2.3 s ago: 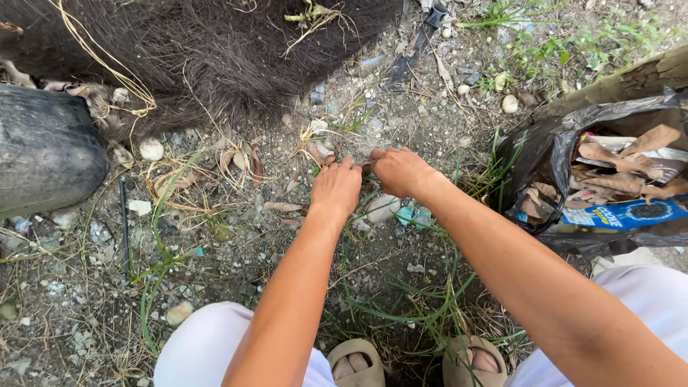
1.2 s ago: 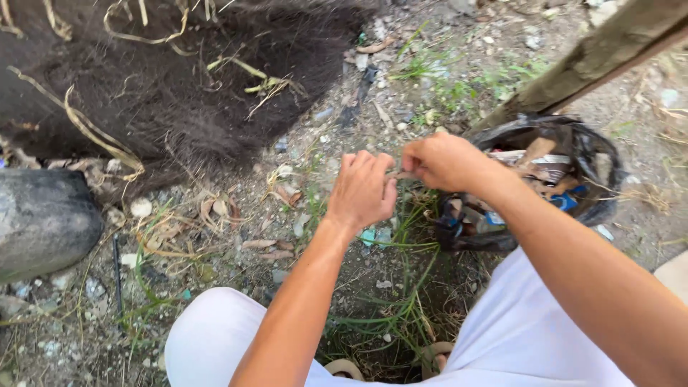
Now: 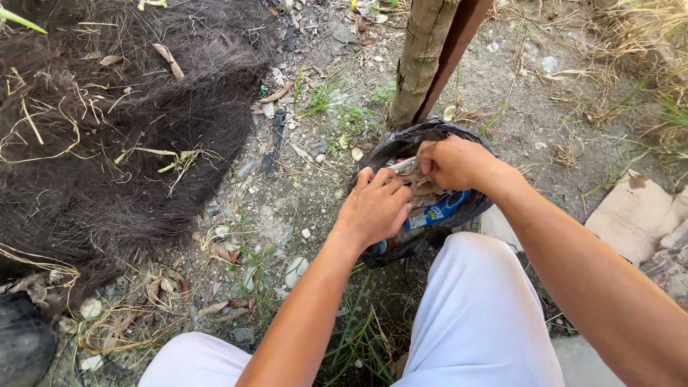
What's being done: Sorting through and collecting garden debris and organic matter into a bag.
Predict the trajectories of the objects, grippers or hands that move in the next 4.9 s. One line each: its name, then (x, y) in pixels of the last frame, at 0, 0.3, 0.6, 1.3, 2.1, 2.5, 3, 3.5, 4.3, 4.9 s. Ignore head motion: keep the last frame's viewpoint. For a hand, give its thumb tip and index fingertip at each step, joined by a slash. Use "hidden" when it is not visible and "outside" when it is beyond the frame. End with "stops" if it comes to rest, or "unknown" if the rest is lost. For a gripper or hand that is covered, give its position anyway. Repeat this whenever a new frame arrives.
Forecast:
reddish-brown dry leaf: (226, 254) (226, 254) (226, 254) (226, 254) (226, 254) (215, 258) (215, 261) (219, 255) (226, 246) (256, 221)
left hand: (407, 209)/(402, 199) (400, 209)/(395, 200) (398, 206)/(386, 201) (291, 219)/(287, 216) (191, 281)/(198, 271) (196, 292)/(203, 285) (203, 291)/(208, 280) (200, 291)/(207, 279) (212, 255)/(210, 245) (238, 231)/(238, 228)
right hand: (437, 173)/(428, 172) (434, 172)/(427, 167) (417, 169)/(413, 168) (314, 193)/(317, 188) (223, 254)/(220, 252) (229, 257)/(209, 251) (237, 264)/(208, 255) (250, 270)/(234, 260) (243, 248)/(240, 253) (263, 224)/(250, 215)

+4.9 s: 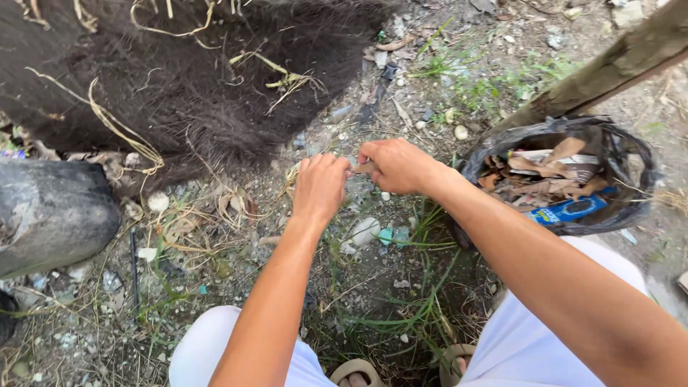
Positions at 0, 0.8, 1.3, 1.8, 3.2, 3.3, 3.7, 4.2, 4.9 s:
reddish-brown dry leaf: (361, 169) (473, 178) (533, 178) (528, 172) hidden hidden hidden hidden hidden
left hand: (347, 173)/(347, 170) (466, 183)/(464, 180) (526, 189)/(524, 179) (509, 185)/(518, 172) (302, 218)/(305, 214) (292, 222)/(295, 217) (287, 239)/(291, 234) (279, 248)/(282, 243) (274, 252)/(277, 249)
right hand: (377, 173)/(367, 161) (500, 180)/(485, 173) (557, 180)/(546, 171) (542, 176)/(544, 164) (326, 213)/(324, 207) (319, 216)/(314, 210) (314, 228)/(311, 224) (322, 237)/(313, 234) (313, 249)/(304, 249)

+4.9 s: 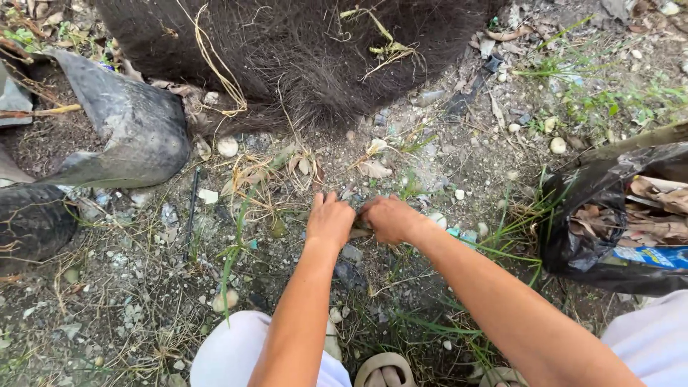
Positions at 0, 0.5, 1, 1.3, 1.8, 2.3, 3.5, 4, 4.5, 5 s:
narrow brown dry leaf: (359, 231) (394, 201) (462, 184) (501, 183) (559, 192) (672, 200) (672, 200) outside hidden hidden
left hand: (341, 223)/(343, 220) (378, 205)/(385, 185) (462, 195)/(456, 179) (490, 194)/(489, 184) (541, 201)/(542, 192) (658, 200)/(671, 190) (624, 227)/(633, 204) (670, 228)/(679, 222) (658, 211)/(670, 199) (662, 120)/(636, 136)
right hand: (380, 229)/(369, 226) (410, 201)/(408, 199) (478, 188)/(478, 180) (522, 191)/(524, 183) (578, 199)/(581, 193) outside outside outside outside (668, 184)/(649, 165)

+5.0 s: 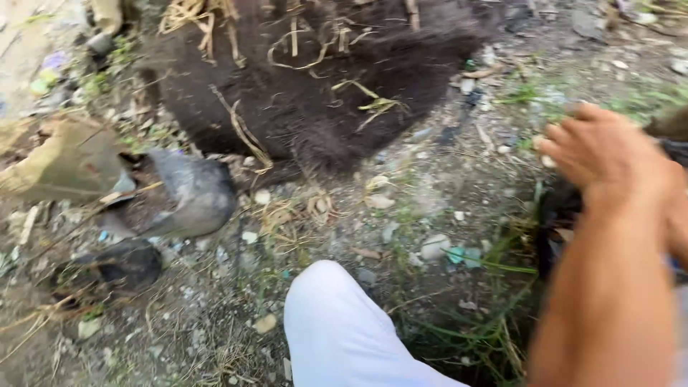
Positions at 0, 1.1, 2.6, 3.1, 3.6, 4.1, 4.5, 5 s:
pale beige dry leaf: (378, 201) (378, 201) (378, 201) (378, 201) (335, 192) (360, 185) (414, 180) (500, 183)
left hand: (524, 117)/(519, 132) (504, 161)/(481, 155) (316, 222)/(316, 215) (321, 224)/(325, 217) (329, 190)/(332, 185) (360, 189)/(359, 183) (417, 196)/(411, 180) (490, 189)/(487, 182)
right hand: (562, 167)/(550, 154) (511, 176)/(511, 170) (359, 205)/(346, 196) (363, 216)/(356, 205) (365, 199)/(367, 197) (381, 186)/(369, 180) (437, 178)/(426, 173) (526, 181)/(513, 178)

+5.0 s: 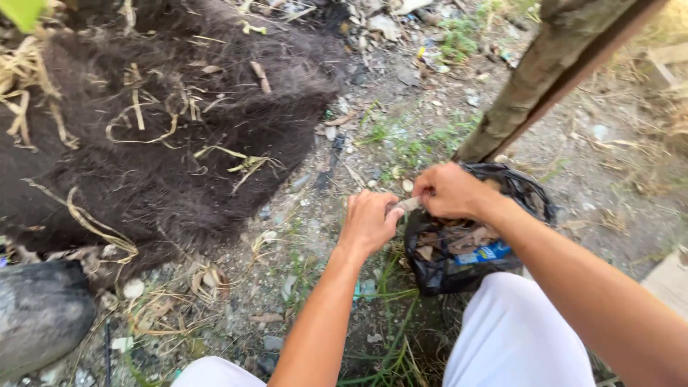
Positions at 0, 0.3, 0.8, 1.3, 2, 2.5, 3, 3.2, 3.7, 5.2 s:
pale beige dry leaf: (406, 205) (442, 200) (457, 207) (447, 205) hidden hidden hidden hidden hidden hidden
slender curled tan leaf: (265, 317) (265, 317) (265, 317) (265, 317) (265, 317) (265, 317) (265, 317) (265, 317) (266, 300) (285, 264)
left hand: (401, 211)/(397, 204) (440, 207)/(436, 204) (454, 214)/(449, 212) (442, 217)/(434, 204) (415, 212)/(411, 212) (333, 234)/(329, 234) (253, 280)/(257, 279) (246, 299)/(255, 294) (257, 308)/(257, 306) (284, 269)/(286, 258)
right hand: (427, 196)/(417, 196) (460, 190)/(462, 189) (484, 202)/(475, 197) (479, 201)/(470, 200) (427, 199)/(435, 200) (353, 219)/(368, 215) (287, 256)/(287, 256) (277, 284)/(269, 284) (284, 304)/(272, 305) (299, 257)/(299, 256)

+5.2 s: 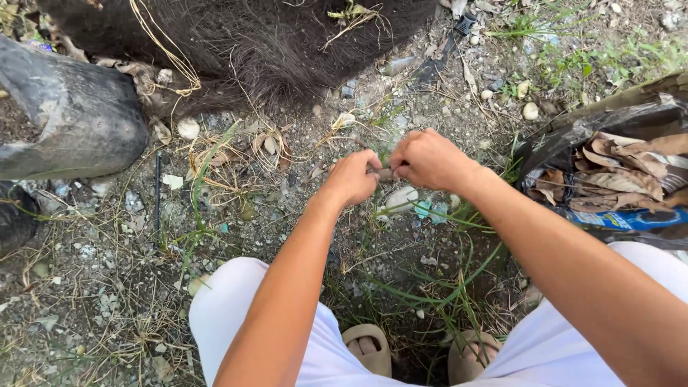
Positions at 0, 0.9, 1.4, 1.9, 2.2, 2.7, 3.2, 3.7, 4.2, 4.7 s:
slender curled tan leaf: (384, 174) (487, 160) (575, 176) (645, 183) (654, 163) (654, 163) hidden hidden hidden hidden
left hand: (375, 179)/(378, 167) (468, 160)/(467, 155) (550, 170)/(543, 170) (618, 179)/(609, 176) (612, 176)/(618, 146) (588, 175)/(600, 140) (592, 154)/(595, 144) (511, 144)/(514, 141) (400, 159)/(397, 154) (299, 193)/(295, 186)
right hand: (401, 171)/(401, 171) (513, 159)/(507, 154) (601, 172)/(584, 161) (663, 186)/(649, 181) (674, 178)/(663, 172) (663, 169)/(652, 159) (648, 151)/(639, 138) (560, 138)/(550, 127) (434, 155)/(425, 145) (327, 162)/(319, 154)

